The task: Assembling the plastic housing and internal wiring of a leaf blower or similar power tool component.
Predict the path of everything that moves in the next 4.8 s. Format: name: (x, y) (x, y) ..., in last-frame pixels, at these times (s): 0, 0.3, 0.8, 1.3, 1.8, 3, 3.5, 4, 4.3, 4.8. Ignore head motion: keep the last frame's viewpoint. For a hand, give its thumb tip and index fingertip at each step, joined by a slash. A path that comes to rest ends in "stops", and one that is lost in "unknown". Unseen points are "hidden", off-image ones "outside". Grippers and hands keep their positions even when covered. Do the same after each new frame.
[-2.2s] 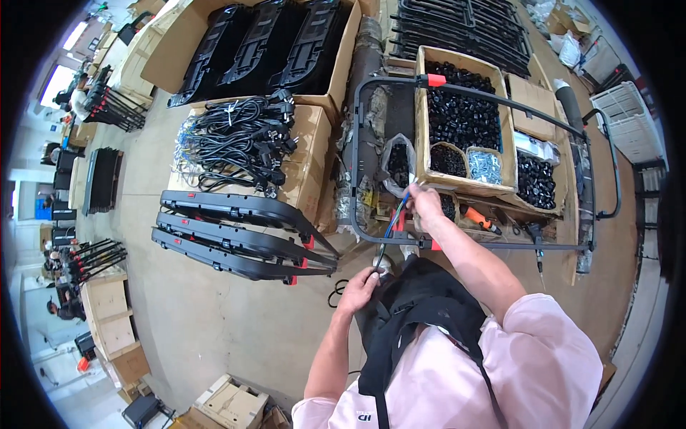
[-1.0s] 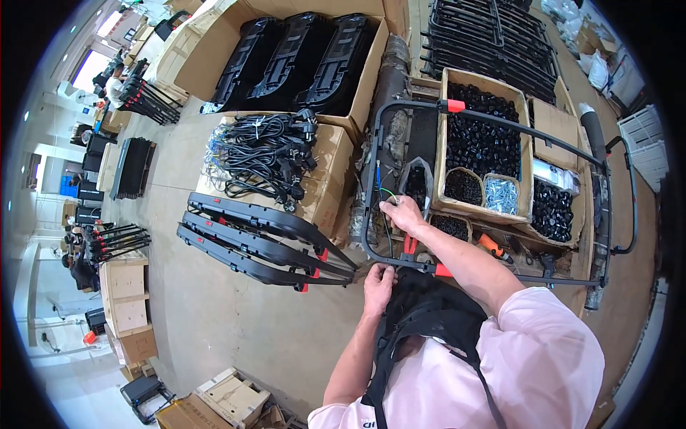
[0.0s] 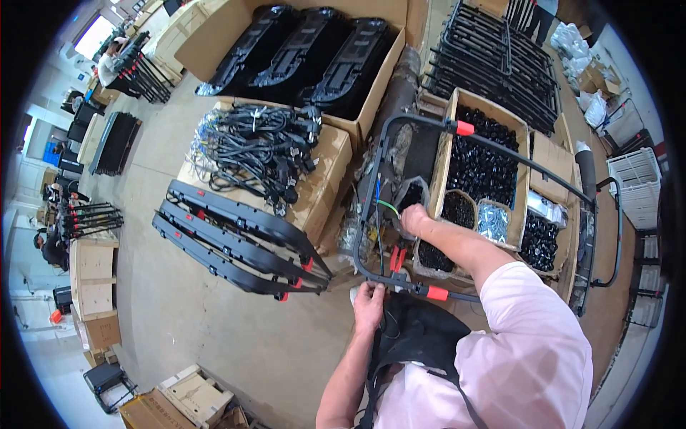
black power cord with colored wire ends: (382, 263) (383, 267) (383, 269) (383, 274) (390, 285) (344, 321) (339, 322) (341, 316) (354, 309) (379, 292)
small black cord clip: hidden (404, 210) (424, 207) (408, 310) (382, 286) (374, 284) (370, 288) (370, 287) (372, 293) (378, 295)
left hand: (380, 285)/(381, 289) (380, 286)/(381, 289) (381, 281)/(384, 284) (379, 280)/(380, 284) (379, 280)/(379, 282) (371, 292)/(374, 287) (371, 292)/(375, 291) (371, 292)/(375, 291) (371, 294)/(372, 292) (376, 299)/(379, 301)
right hand: (406, 224)/(409, 224) (407, 215)/(408, 215) (426, 210)/(430, 205) (413, 311)/(408, 309) (384, 281)/(379, 280) (381, 290)/(380, 281) (377, 294)/(374, 288) (377, 290)/(374, 284) (382, 310)/(381, 294) (393, 256)/(409, 257)

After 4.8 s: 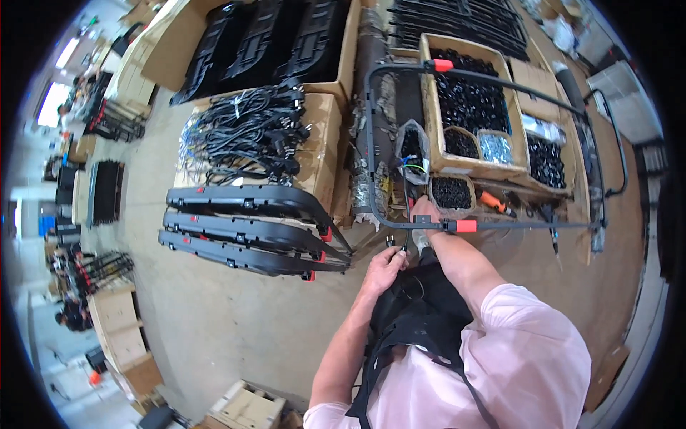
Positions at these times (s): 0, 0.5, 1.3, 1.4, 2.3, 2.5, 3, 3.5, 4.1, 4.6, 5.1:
black power cord with colored wire ends: (407, 236) (402, 228) (394, 229) (395, 228) (400, 223) stops
small black cord clip: (404, 249) (403, 238) (395, 237) (397, 236) hidden hidden hidden hidden hidden hidden hidden
red-handled pliers: (413, 203) (434, 253) (415, 258) (414, 258) (411, 264) (408, 261) (413, 258) (411, 259) (436, 256) (425, 224) (413, 212)
left hand: (403, 253)/(407, 255) (402, 240)/(409, 242) (396, 240)/(401, 246) (398, 241)/(401, 246) (400, 206)/(387, 204) (408, 205)/(395, 203) (410, 201)/(397, 203) (410, 201)/(397, 203) (411, 201)/(398, 204) (408, 174)/(400, 166) (316, 70)/(305, 64)
right hand: (407, 209)/(423, 207) (431, 261)/(436, 258) (422, 275)/(424, 245) (420, 275)/(424, 246) (405, 285)/(416, 248) (403, 280)/(413, 244) (396, 266)/(407, 242) (399, 281)/(406, 241) (426, 269)/(429, 262) (412, 232)/(412, 234) (454, 267)/(452, 265)

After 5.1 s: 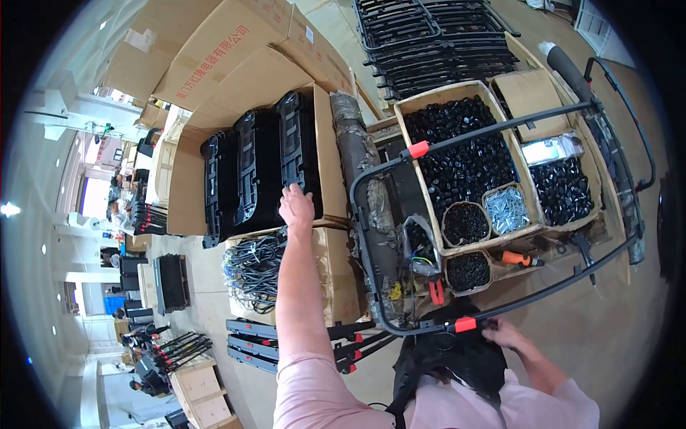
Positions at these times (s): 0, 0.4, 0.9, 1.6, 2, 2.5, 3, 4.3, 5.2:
black vented plastic housing cover: (297, 148) (279, 173) (389, 254) (388, 254) (380, 247) stops
orange pneumatic screwdriver: (518, 258) (518, 258) (518, 258) (518, 258) (518, 258) (518, 258) (515, 256) (571, 332) (516, 286)
handful of small black screws: hidden hidden hidden hidden hidden hidden (465, 270) (473, 265) (452, 292)
left hand: (307, 193)/(295, 192) (298, 243)/(296, 244) (398, 318)/(377, 309) (387, 316)/(376, 303) (471, 278)/(473, 269) (457, 287)/(468, 273) (460, 282)/(467, 274) (480, 250)/(484, 258) (431, 277)/(449, 269)
right hand: (482, 334)/(483, 329) (460, 279)/(458, 263) (411, 272)/(414, 263) (420, 279)/(425, 262) (516, 336)/(512, 336) (513, 303)/(510, 309) (501, 249)/(498, 255) (551, 332)/(568, 306) (500, 300)/(500, 267)

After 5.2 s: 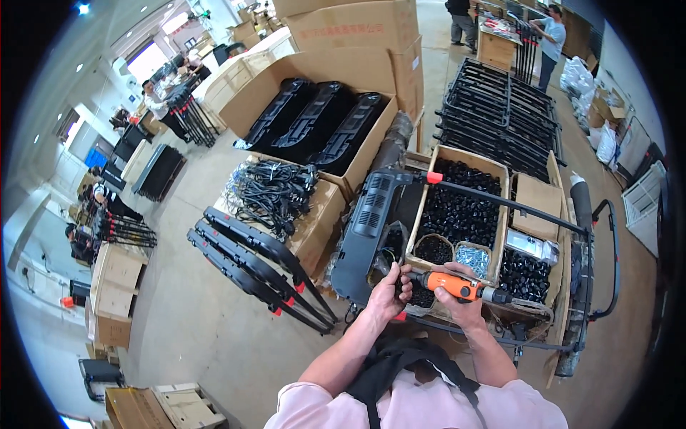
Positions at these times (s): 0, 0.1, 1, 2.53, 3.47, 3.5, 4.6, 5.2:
orange pneumatic screwdriver: (457, 286) (448, 278) (375, 209) (367, 213) (444, 301) (444, 304) (411, 311) (392, 313)
handful of small black screws: (401, 285) (397, 284) (380, 267) (383, 266) (396, 315) (397, 317) (374, 289) (373, 293)
left hand: (393, 263)/(408, 267) (389, 262)/(404, 266) (376, 252)/(385, 254) (380, 252)/(391, 251) (391, 297)/(399, 297) (391, 299)/(399, 300) (374, 286)/(379, 279) (373, 292)/(376, 287)

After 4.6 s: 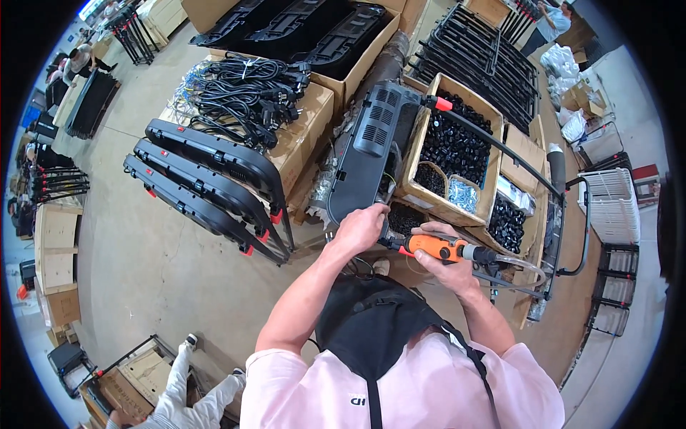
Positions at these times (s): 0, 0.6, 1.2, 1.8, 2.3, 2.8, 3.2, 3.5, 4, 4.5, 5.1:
orange pneumatic screwdriver: (441, 249) (418, 250) (412, 246) (420, 245) (402, 241) (381, 243) (380, 241) (379, 239) (394, 219) (384, 192) (359, 188)
handful of small black screws: (378, 218) (372, 223) (362, 265) (362, 255) (364, 252) (361, 265) (355, 263) (352, 259) (350, 236) (354, 221) (349, 238)
left hand: (380, 214)/(383, 207) (374, 221)/(374, 215) (361, 247)/(369, 246) (357, 235)/(368, 237) (355, 234)/(369, 234) (355, 246)/(368, 246) (350, 243)/(361, 245) (349, 240)/(360, 244) (344, 217)/(354, 218) (344, 205)/(359, 203) (347, 218)/(360, 219)
right hand: (418, 255)/(424, 227) (399, 258)/(400, 234) (395, 255)/(393, 233) (398, 256)/(399, 225) (380, 251)/(380, 221) (366, 250)/(361, 226) (364, 249)/(360, 230) (362, 247)/(358, 226) (371, 233)/(371, 203) (361, 203)/(363, 173) (341, 199)/(339, 179)

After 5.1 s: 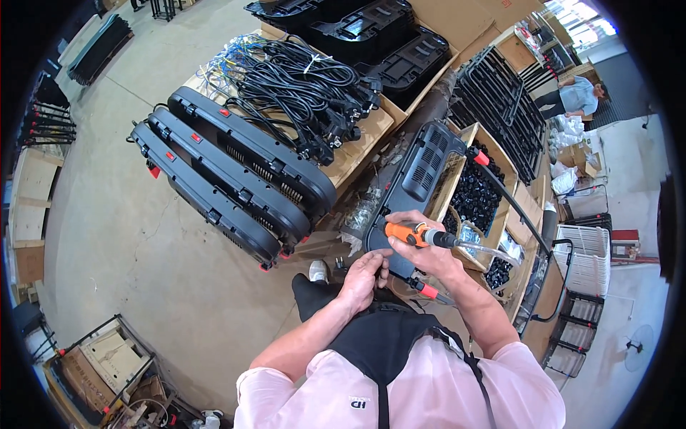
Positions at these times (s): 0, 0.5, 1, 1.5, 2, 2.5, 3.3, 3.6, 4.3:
orange pneumatic screwdriver: (413, 234) (430, 232) (508, 220) (523, 185) (514, 151) (495, 145) (510, 144) (509, 148) (487, 122)
handful of small black screws: (379, 272) (373, 264) (437, 220) (462, 193) (465, 185) (455, 187) (451, 170) (450, 164) (461, 180)
left hand: (381, 253)/(392, 256) (374, 243)/(386, 246) (437, 195)/(446, 200) (460, 168)/(468, 176) (463, 170)/(470, 174) (460, 172)/(461, 176) (449, 151)/(455, 160) (444, 141)/(452, 147) (460, 165)/(468, 169)
right hand: (393, 240)/(393, 219) (407, 240)/(412, 212) (491, 223)/(496, 199) (511, 187)/(511, 169) (502, 149)/(503, 135) (484, 146)/(486, 135) (497, 142)/(497, 130) (498, 147)/(496, 132) (474, 124)/(475, 111)

